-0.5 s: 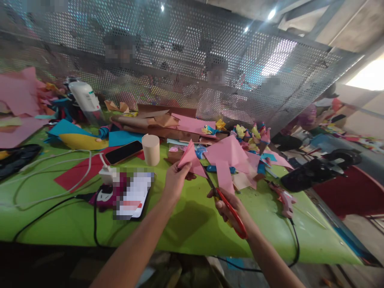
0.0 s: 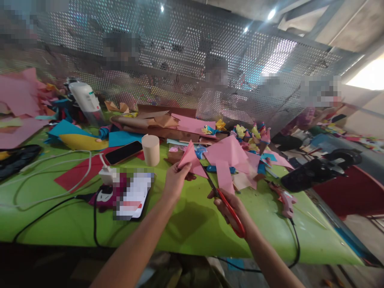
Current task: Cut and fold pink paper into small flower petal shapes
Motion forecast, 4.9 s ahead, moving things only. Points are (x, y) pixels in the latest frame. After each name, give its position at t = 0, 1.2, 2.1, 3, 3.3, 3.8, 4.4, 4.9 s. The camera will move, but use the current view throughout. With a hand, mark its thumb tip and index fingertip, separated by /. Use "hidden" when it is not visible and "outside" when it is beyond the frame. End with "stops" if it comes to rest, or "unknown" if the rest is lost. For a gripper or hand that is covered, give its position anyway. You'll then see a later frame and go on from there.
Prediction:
red and yellow scissors: (223, 199) (222, 195) (223, 192) (251, 189) (258, 188) stops
small folded pink paper triangle: (190, 156) (196, 161) (196, 165) (199, 164) (204, 168) (212, 170) (211, 176) (206, 179)
left hand: (194, 163)/(192, 165) (202, 170)/(199, 173) (200, 169)/(197, 173) (195, 168)/(196, 173) (199, 170)/(202, 179) (213, 178)/(213, 179) (207, 173)/(203, 179) (202, 168)/(195, 174)
right hand: (212, 198)/(209, 198) (214, 196)/(210, 195) (215, 192)/(211, 194) (241, 180)/(236, 166) (212, 175)/(206, 172) (211, 175)/(213, 176) (220, 173)/(219, 176) (214, 178)/(214, 180)

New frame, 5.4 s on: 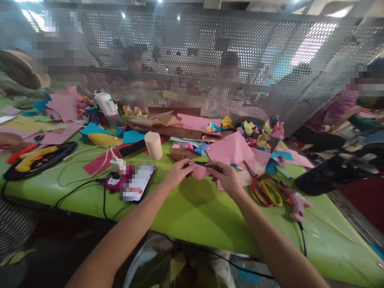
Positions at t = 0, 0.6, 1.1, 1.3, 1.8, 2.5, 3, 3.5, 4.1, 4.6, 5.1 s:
small folded pink paper triangle: (200, 171) (201, 171) (204, 173) (203, 170) (204, 170) (206, 171) (204, 169) (200, 168) (195, 163) (197, 166) (193, 162)
left hand: (197, 165)/(195, 169) (198, 166)/(198, 167) (201, 170)/(202, 176) (200, 167)/(201, 175) (200, 167)/(200, 177) (198, 172)/(203, 174) (201, 169)/(205, 168) (199, 169)/(197, 170) (200, 165)/(194, 172) (202, 169)/(201, 174) (197, 166)/(193, 171)
right hand: (207, 168)/(205, 167) (207, 169)/(205, 168) (213, 163)/(209, 163) (212, 164)/(208, 162) (213, 162)/(209, 162) (208, 165)/(210, 170) (209, 173)/(208, 172) (205, 168)/(208, 175) (233, 147)/(229, 149) (207, 164)/(208, 172) (262, 189)/(259, 180)

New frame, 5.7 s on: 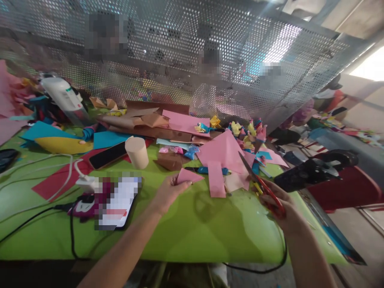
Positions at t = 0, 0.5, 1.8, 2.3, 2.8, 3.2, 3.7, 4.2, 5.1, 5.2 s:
red and yellow scissors: (263, 186) (234, 201) hidden (226, 203) (256, 185) (239, 178) (242, 188) stops
small folded pink paper triangle: (188, 176) (188, 177) (189, 180) (188, 180) (181, 170) (164, 157) (165, 164) (164, 166) (162, 171) (162, 171)
large pink paper sheet: (221, 150) (221, 150) (221, 150) (221, 150) (221, 150) (221, 150) (221, 150) (219, 149) (248, 163) (234, 173)
left hand: (194, 182)/(193, 181) (194, 184)/(194, 181) (193, 187)/(195, 184) (193, 187)/(194, 185) (180, 171)/(178, 180) (163, 165)/(165, 152) (165, 169)/(164, 159) (170, 170)/(171, 157) (195, 189)/(197, 163) (200, 195)/(208, 171)
right hand: (259, 194)/(255, 179) (236, 210)/(221, 190) unknown

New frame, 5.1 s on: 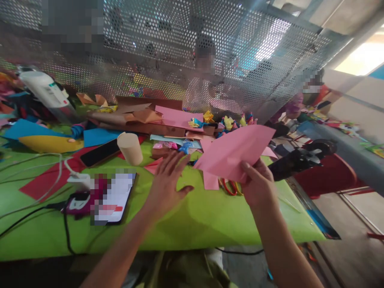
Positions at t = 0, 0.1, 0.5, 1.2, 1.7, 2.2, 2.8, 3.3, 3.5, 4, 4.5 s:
large pink paper sheet: (235, 153) (223, 163) (163, 147) (202, 216) (192, 209) (186, 200) stops
left hand: (189, 182)/(190, 157) (193, 188)/(201, 164) (146, 166)/(149, 155) (179, 217)/(195, 201) (178, 230)/(194, 206) (188, 224)/(192, 220) (182, 212)/(182, 216) (184, 205)/(181, 210) (183, 205)/(181, 209) (185, 203)/(181, 208) (186, 203)/(182, 206)
right hand: (241, 162)/(244, 156) (228, 172)/(231, 163) (177, 211)/(170, 190) (215, 198)/(211, 176) (219, 226)/(210, 215) (219, 221)/(212, 214) (220, 215)/(217, 214) (220, 218)/(220, 223) (220, 218)/(221, 221) stops

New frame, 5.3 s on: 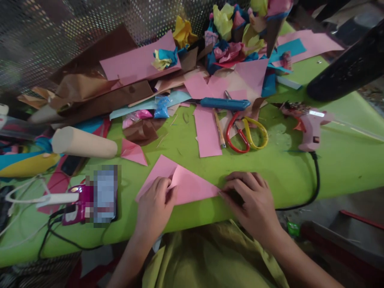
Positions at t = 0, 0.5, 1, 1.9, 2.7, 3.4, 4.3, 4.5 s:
large pink paper sheet: (176, 182) (176, 183) (175, 183) (172, 183) (170, 182) (178, 183) (178, 198) (182, 196)
left hand: (172, 186)/(171, 192) (172, 188)/(171, 189) (172, 187)/(175, 176) (198, 227)/(196, 196) (194, 228)/(191, 197) (152, 239)/(150, 219) (172, 231)/(179, 212) (161, 221)/(174, 207)
right hand: (223, 189)/(224, 191) (224, 189)/(225, 193) (228, 193)/(204, 188) (226, 194)/(204, 188) (218, 216)/(204, 199) (220, 216)/(207, 203) (191, 235)/(178, 217) (205, 209)/(193, 195)

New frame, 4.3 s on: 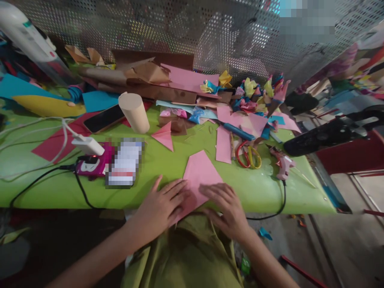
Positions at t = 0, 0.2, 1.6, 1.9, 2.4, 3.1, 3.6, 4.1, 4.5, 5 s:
large pink paper sheet: (198, 180) (198, 181) (205, 192) (199, 183) (202, 181) (202, 178) (201, 178) (199, 178) (201, 179) (206, 180)
left hand: (185, 206)/(193, 192) (176, 195)/(188, 189) (181, 203)/(192, 196) (188, 202)/(191, 200) (186, 191)/(186, 195) (190, 192)/(202, 183) (208, 220)/(213, 194) (199, 217)/(206, 195) (189, 211)/(198, 196) (208, 194)/(212, 173)
right hand: (205, 209)/(198, 193) (213, 197)/(207, 183) (230, 202)/(221, 196) (229, 197)/(223, 196) (226, 191)/(231, 198) (225, 189)/(228, 188) (234, 193)/(234, 178) (224, 212)/(217, 196) (229, 208)/(220, 196) (245, 140)/(242, 131)

